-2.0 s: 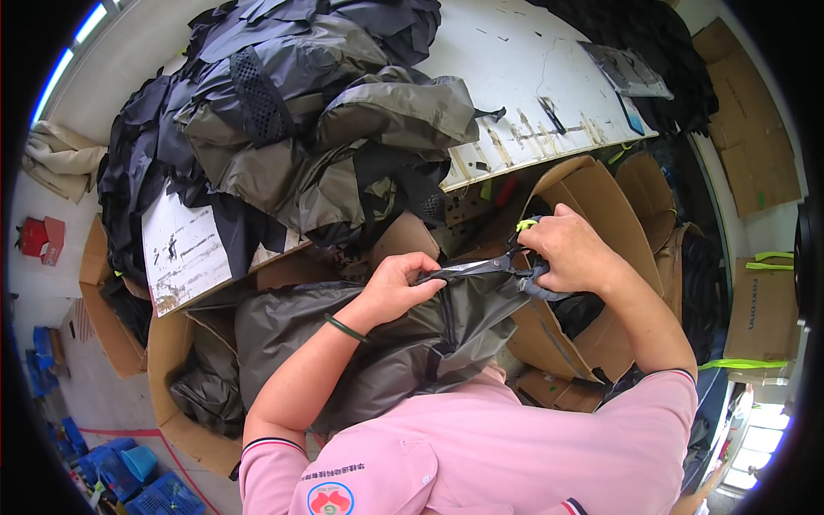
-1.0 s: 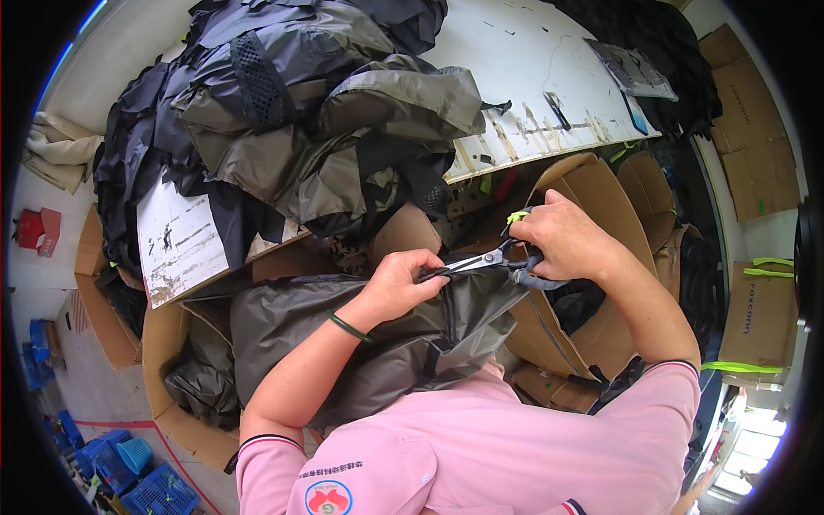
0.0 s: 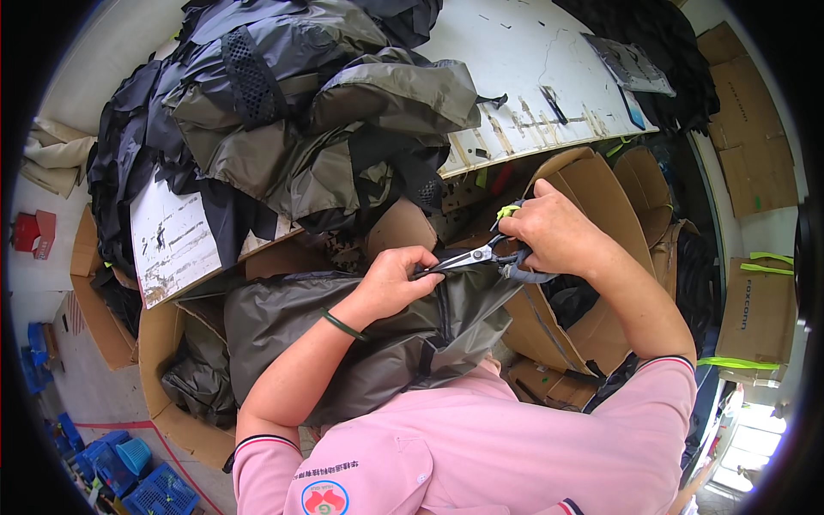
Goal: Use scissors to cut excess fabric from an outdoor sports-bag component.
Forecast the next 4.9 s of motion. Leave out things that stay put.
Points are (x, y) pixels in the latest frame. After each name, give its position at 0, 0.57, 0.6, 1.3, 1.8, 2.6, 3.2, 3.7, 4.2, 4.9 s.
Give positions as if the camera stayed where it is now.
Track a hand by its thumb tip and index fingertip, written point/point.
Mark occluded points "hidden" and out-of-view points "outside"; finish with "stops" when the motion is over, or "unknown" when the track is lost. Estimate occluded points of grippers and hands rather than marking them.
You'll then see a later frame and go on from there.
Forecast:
scissors with cloth-wrapped handles: (482, 255) (477, 240) (479, 237) (454, 223) (319, 287) (311, 297) (305, 300) (302, 303) (410, 242) (437, 246)
olive-green fabric bag component: (371, 339) (363, 337) (362, 337) (347, 339) (327, 353) (322, 360) (320, 364) (319, 365) (350, 339) (364, 349)
left hand: (440, 280)/(435, 274) (369, 279)/(364, 268) (340, 280)/(335, 270) (257, 317)/(251, 311) (266, 332)/(259, 326) (267, 339)/(261, 325) (268, 343)/(262, 317) (268, 344)/(261, 314) (306, 310)/(298, 292) (364, 325)/(384, 296)
right hand: (532, 255)/(526, 242) (475, 270)/(480, 251) (479, 267)/(485, 248) (458, 255)/(463, 236) (351, 317)/(353, 271) (341, 326)/(343, 282) (337, 330)/(343, 285) (341, 326)/(342, 285) (428, 254)/(424, 241) (448, 284)/(448, 265)

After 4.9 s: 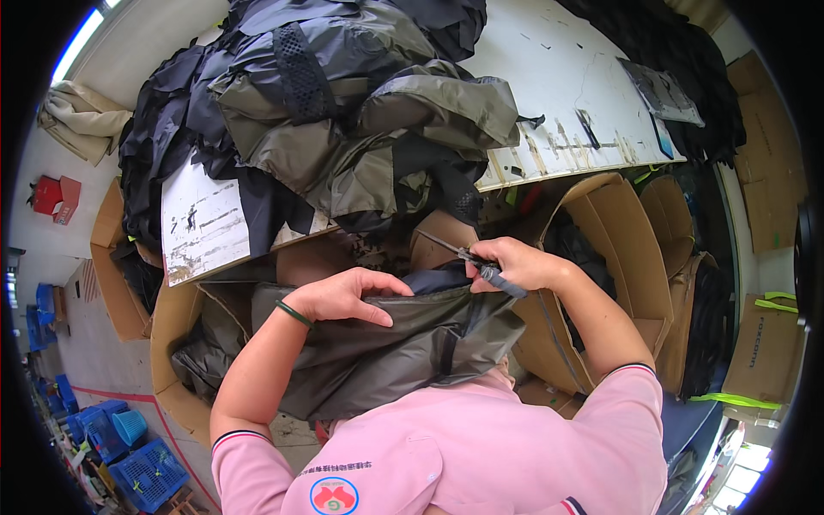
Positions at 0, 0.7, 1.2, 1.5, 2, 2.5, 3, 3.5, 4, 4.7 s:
scissors with cloth-wrapped handles: (469, 257) (451, 277) (439, 281) (445, 283) (440, 285) (429, 291) (424, 293) (422, 294) (419, 295) (414, 296)
left hand: (390, 325)/(412, 300) (375, 335)/(402, 303) unknown
right hand: (475, 295)/(477, 276) (488, 278)/(473, 255) (480, 280)/(463, 260) (485, 286)/(475, 266) (482, 288)/(472, 270) (475, 294)/(466, 274) (468, 298)/(462, 277) (462, 303)/(458, 276) (466, 298)/(458, 279) (453, 308)/(454, 284)

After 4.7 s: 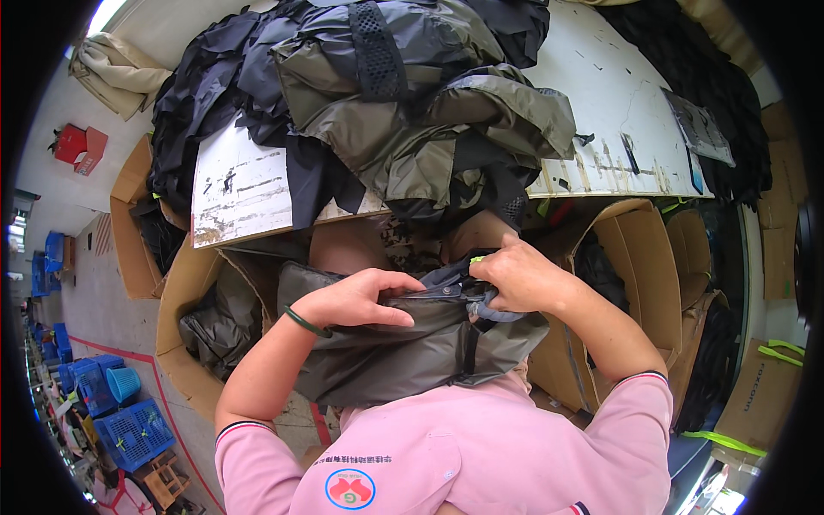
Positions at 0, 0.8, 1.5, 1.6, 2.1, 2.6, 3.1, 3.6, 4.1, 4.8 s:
scissors with cloth-wrapped handles: (452, 291) (444, 293) (490, 262) (491, 259) (513, 248) (533, 286) (543, 334) (562, 333) (556, 339) (568, 327)
olive-green fabric bag component: (408, 342) (406, 344) (408, 339) (408, 336) (411, 328) (407, 299) (409, 297) (417, 296) (427, 291) (414, 288)
left hand: (411, 324)/(425, 293) (403, 321)/(412, 302) (402, 308)/(407, 294) (399, 301)/(403, 289) (341, 285)/(333, 266) (368, 318)/(370, 294) (396, 341)/(394, 337) (496, 355)/(492, 348) (532, 353)/(524, 339) (503, 339)/(507, 328)
right hand: (489, 308)/(493, 285) (475, 312)/(482, 282) (505, 285)/(513, 272) (505, 289)/(515, 278) (521, 278)/(531, 269) (519, 319)/(532, 305) (534, 346)/(535, 333) (539, 342)/(546, 330) (529, 355)/(545, 336) (586, 348)/(601, 319)

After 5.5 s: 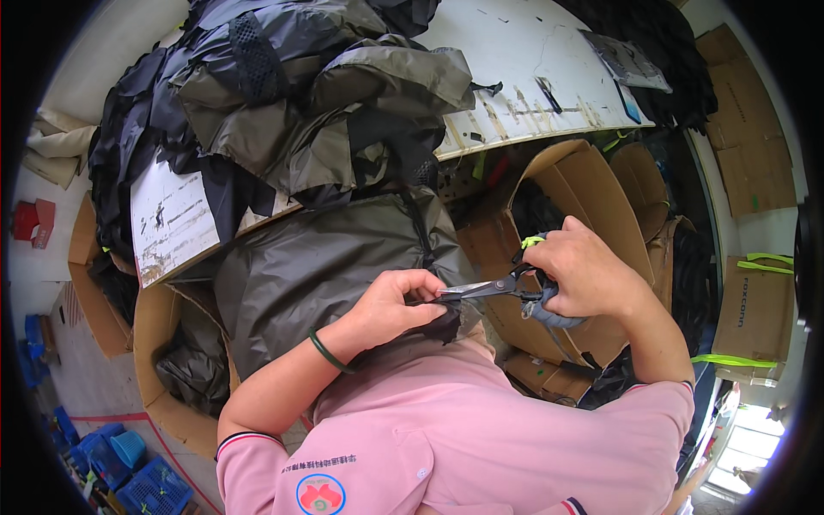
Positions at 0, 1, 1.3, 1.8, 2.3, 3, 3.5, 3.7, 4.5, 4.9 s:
scissors with cloth-wrapped handles: (502, 285) (460, 289) (478, 273) (490, 232) (381, 281) (325, 304) (325, 304) (327, 300) (321, 310) (322, 310)
olive-green fabric bag component: (335, 274) (329, 294) (317, 304) (307, 300) (292, 308) (272, 315) stops
left hand: (443, 312)/(447, 302) (393, 295)/(395, 281) (221, 347)/(220, 342) (306, 378)/(311, 369) (290, 368)/(296, 355) (293, 367)/(297, 357) stops
right hand: (549, 293)/(546, 278) (464, 332)/(470, 302) (482, 308)/(484, 293) (489, 264)/(495, 254) (414, 285)/(399, 251) (368, 282)/(336, 264) (365, 276)/(337, 263) (367, 273)/(340, 262) (363, 281)/(334, 270) (364, 278)/(338, 270)

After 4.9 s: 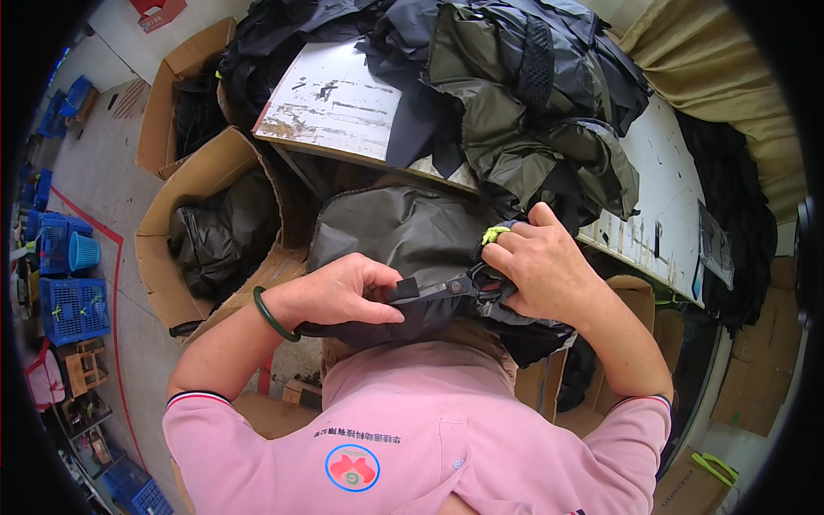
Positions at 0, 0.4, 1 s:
scissors with cloth-wrapped handles: (458, 286) (461, 277) (493, 340)
olive-green fabric bag component: (409, 260) (411, 262) (410, 278)
left hand: (400, 320)/(401, 315) (402, 317)/(406, 310) (273, 278)/(287, 290)
right hand: (509, 285)/(505, 267) (506, 288)/(503, 271) (488, 358)/(483, 340)

